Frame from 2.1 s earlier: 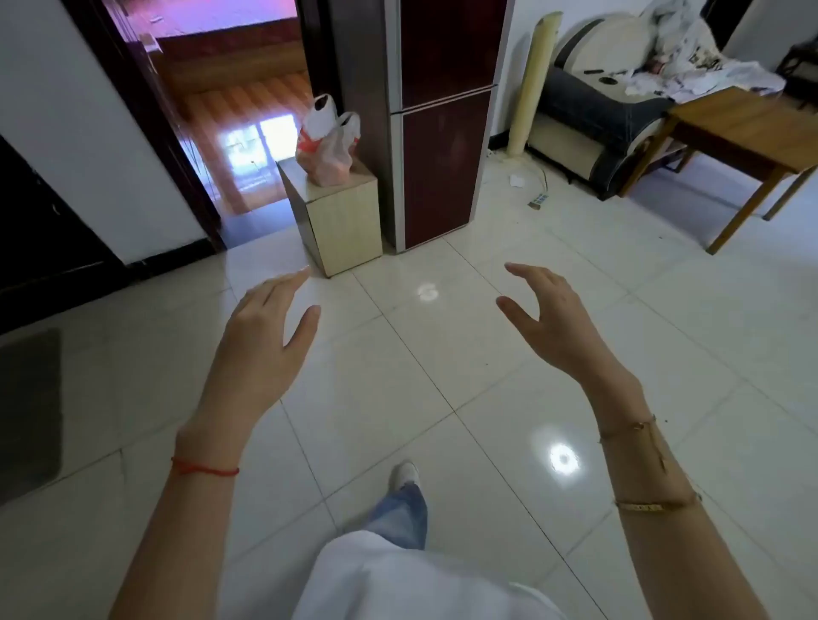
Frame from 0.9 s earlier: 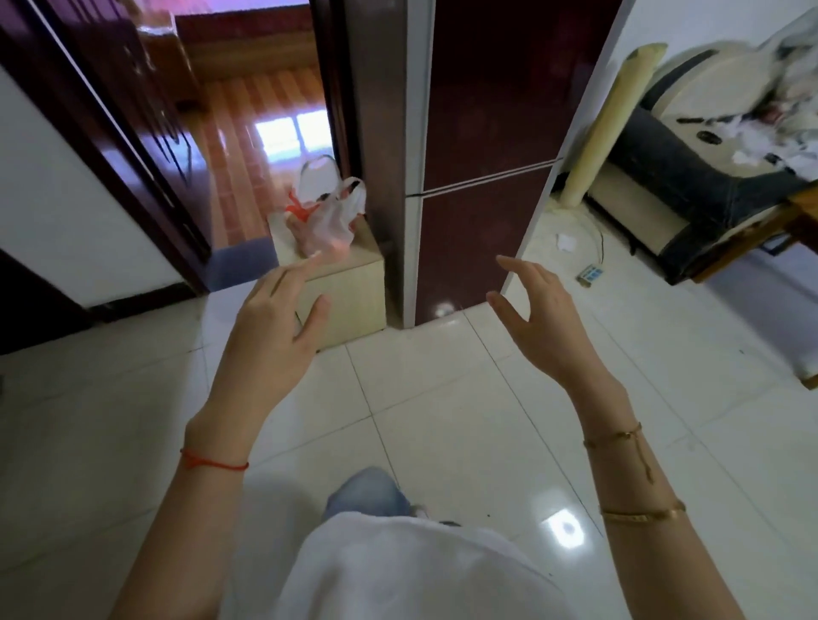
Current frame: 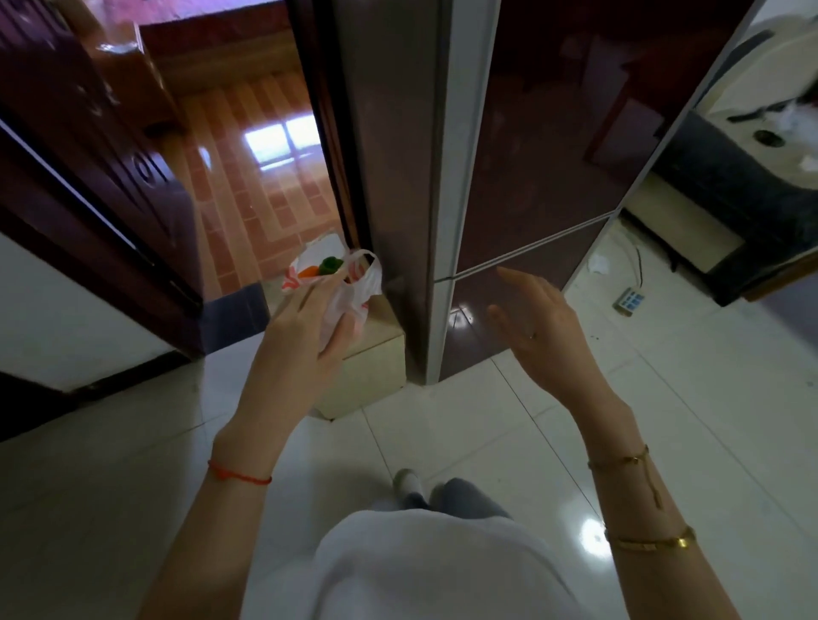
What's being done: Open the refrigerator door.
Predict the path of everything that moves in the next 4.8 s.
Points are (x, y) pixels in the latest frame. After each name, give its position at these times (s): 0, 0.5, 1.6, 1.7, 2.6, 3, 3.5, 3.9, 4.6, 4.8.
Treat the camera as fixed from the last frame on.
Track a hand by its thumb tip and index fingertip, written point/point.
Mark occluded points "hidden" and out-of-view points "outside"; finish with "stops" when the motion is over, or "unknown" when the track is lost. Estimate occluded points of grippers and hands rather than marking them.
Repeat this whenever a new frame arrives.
maroon upper refrigerator door: (582, 128) (582, 128) (638, 3) (639, 1) (666, 62) (756, 93) outside outside outside outside
left hand: (352, 312)/(344, 279) (397, 253)/(385, 225) (461, 143)/(434, 121) (459, 147)/(436, 121) (567, 127)/(563, 67) (668, 176)/(687, 109) outside outside outside outside
right hand: (492, 307)/(500, 270) (497, 254)/(505, 216) (468, 10)/outside (465, 14)/outside (632, 94)/(697, 10) outside outside outside outside outside

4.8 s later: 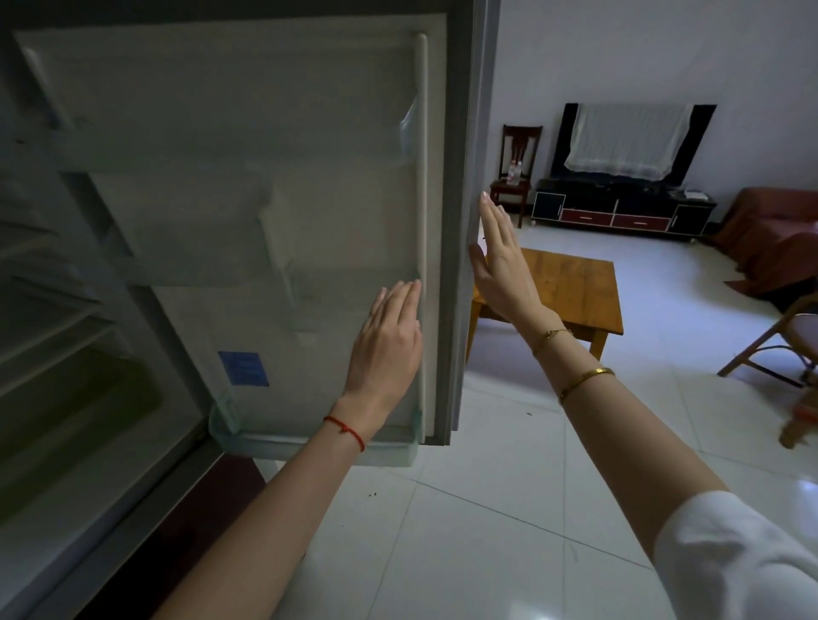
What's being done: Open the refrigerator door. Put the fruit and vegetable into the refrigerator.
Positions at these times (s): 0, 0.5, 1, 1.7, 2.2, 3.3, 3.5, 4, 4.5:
maroon upper refrigerator door: (275, 236) (275, 217) (265, 213) (283, 216) (307, 212) (305, 300) stops
left hand: (410, 320)/(411, 281) (419, 274)/(417, 250) (420, 245)/(411, 226) (422, 245)/(408, 221) (401, 283)/(374, 262) (305, 608)/outside outside outside outside
right hand: (472, 246)/(486, 198) (463, 207)/(463, 168) (436, 182)/(434, 152) (438, 182)/(437, 152) (443, 231)/(433, 204) (334, 422)/(298, 402) (261, 484)/(225, 460) outside outside

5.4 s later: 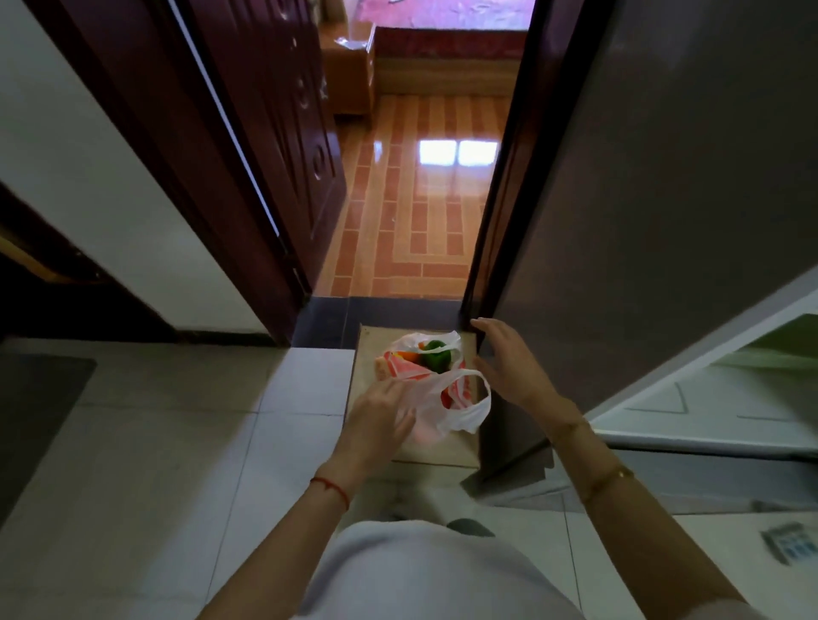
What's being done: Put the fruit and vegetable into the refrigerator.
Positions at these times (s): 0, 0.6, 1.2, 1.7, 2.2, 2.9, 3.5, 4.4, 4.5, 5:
white plastic bag with red print: (431, 386) (425, 383) (422, 369) (422, 396) (436, 438) (506, 597) outside (781, 445) (774, 440) (788, 477)
left hand: (418, 409)/(417, 381) (471, 406)/(462, 388) (436, 374)/(435, 371) (395, 364)/(392, 344) (384, 411)/(389, 374) (496, 577)/(520, 545) outside outside outside outside
right hand: (470, 362)/(472, 322) (448, 363)/(446, 347) (446, 320)/(449, 324) (468, 341)/(460, 338) (508, 415)/(503, 399) outside outside outside outside outside

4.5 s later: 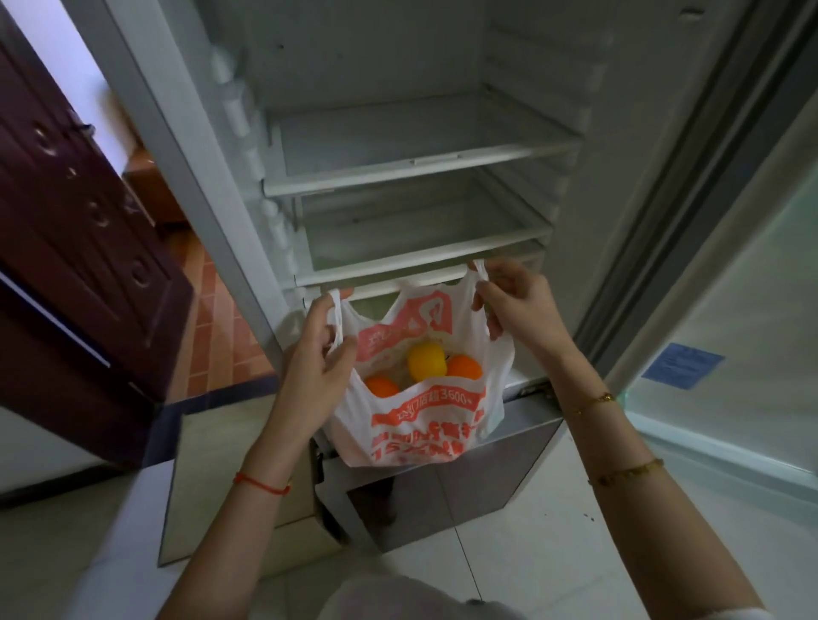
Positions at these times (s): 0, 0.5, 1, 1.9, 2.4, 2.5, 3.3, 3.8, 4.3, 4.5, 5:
white plastic bag with red print: (415, 381) (442, 399) (449, 409) (439, 378) (446, 400) (446, 398) (427, 365) (433, 369) (440, 365) (446, 375) (454, 373)
yellow apple: (427, 360) (427, 360) (427, 360) (427, 360) (427, 360) (427, 360) (427, 360) (427, 360) (422, 350) (419, 346) (391, 156)
left hand: (354, 335)/(354, 294) (382, 378)/(374, 322) (386, 377)/(374, 328) (372, 388)/(357, 336) (377, 402)/(368, 370) (379, 395)/(369, 362) (355, 368)/(340, 302) (372, 370)/(361, 319) (381, 365)/(377, 331) (385, 360)/(379, 322) (384, 345)/(381, 301)
right hand: (485, 282)/(478, 267) (486, 312)/(507, 291) (458, 404)/(443, 367) (463, 384)/(444, 310) (440, 369)/(429, 352) (439, 368)/(431, 355) (443, 348)/(418, 309) (437, 375)/(423, 319) (433, 372)/(428, 322) (424, 362)/(422, 318) (400, 161)/(410, 127)

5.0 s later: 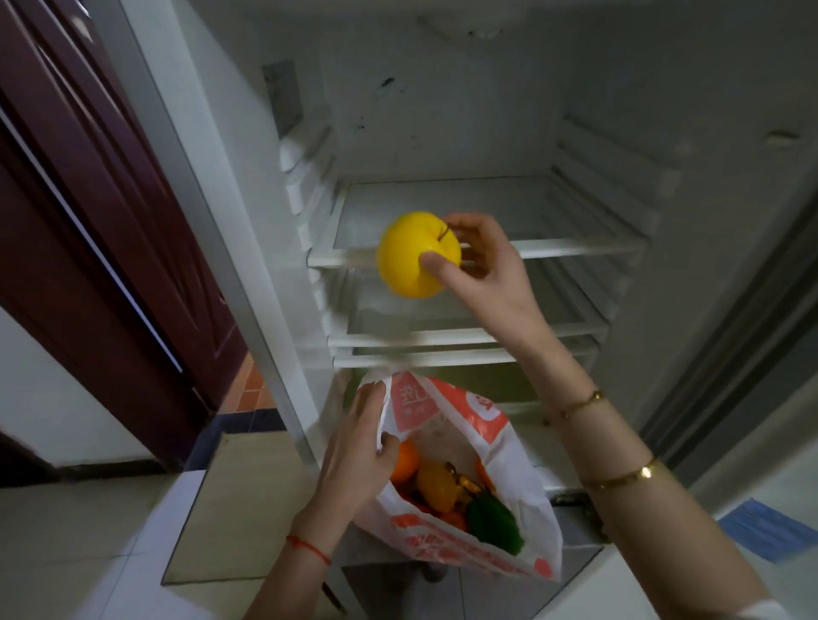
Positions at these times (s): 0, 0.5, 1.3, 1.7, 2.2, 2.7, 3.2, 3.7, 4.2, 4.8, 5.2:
white plastic bag with red print: (460, 479) (452, 475) (446, 484) (439, 483) (441, 486) (436, 483) (426, 484) (435, 493) (435, 490) (439, 486) (445, 491)
yellow apple: (418, 254) (368, 209) (358, 211) stops
yellow-brown potato: (437, 486) (437, 486) (437, 486) (429, 481) (420, 428) (384, 300) (374, 302) stops
red bell pepper: (408, 513) (408, 513) (408, 513) (408, 513) (408, 513) (408, 513) (408, 513) (408, 513) (404, 514) (407, 485) (435, 325)
left hand: (393, 429)/(397, 384) (391, 426)/(394, 382) (377, 460)/(383, 419) (368, 469)/(372, 438) (370, 455)/(369, 409) (363, 449)/(367, 412) (356, 447)/(362, 407) (365, 459)/(368, 412) (363, 471)/(367, 425) (364, 462)/(366, 412) (372, 449)/(375, 399)
right hand: (425, 261)/(444, 227) (357, 198)/(385, 185) (435, 478)/(420, 464) (406, 468)/(416, 455) (418, 419)/(415, 416) (371, 316)/(398, 285) (356, 316)/(398, 284) (416, 466)/(415, 464) (402, 535)/(425, 502) (389, 495)/(407, 449) (422, 345)/(454, 301)

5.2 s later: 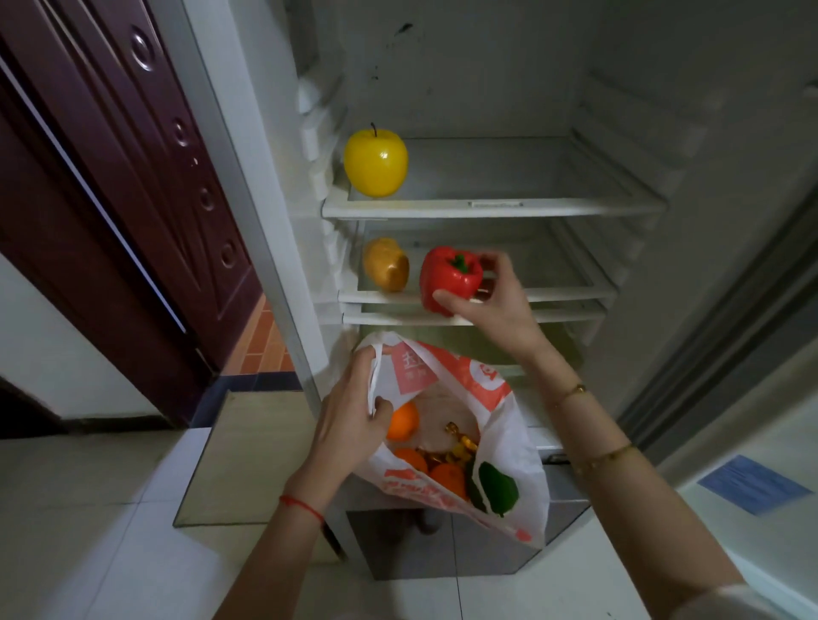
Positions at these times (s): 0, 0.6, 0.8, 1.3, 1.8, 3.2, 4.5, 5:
red bell pepper: (450, 279) (433, 248) stops
orange: (447, 479) (447, 479) (447, 479) (447, 479) (443, 487) (451, 165) stops
orange: (409, 461) (409, 461) (409, 461) (409, 461) (409, 461) (409, 461) (401, 448) (419, 418)
left hand: (383, 398)/(388, 350) (382, 396)/(388, 351) (380, 402)/(387, 358) (399, 418)/(407, 368) (400, 423)/(401, 382) (400, 380)/(406, 320) (386, 398)/(386, 350) (388, 387)/(385, 337)
right hand: (437, 298)/(469, 257) (416, 268)/(452, 232) (446, 274)/(469, 264) (437, 468)/(436, 446) (435, 493)/(430, 452) (436, 176)/(467, 138) (387, 455)/(392, 447) (411, 414)/(422, 385)

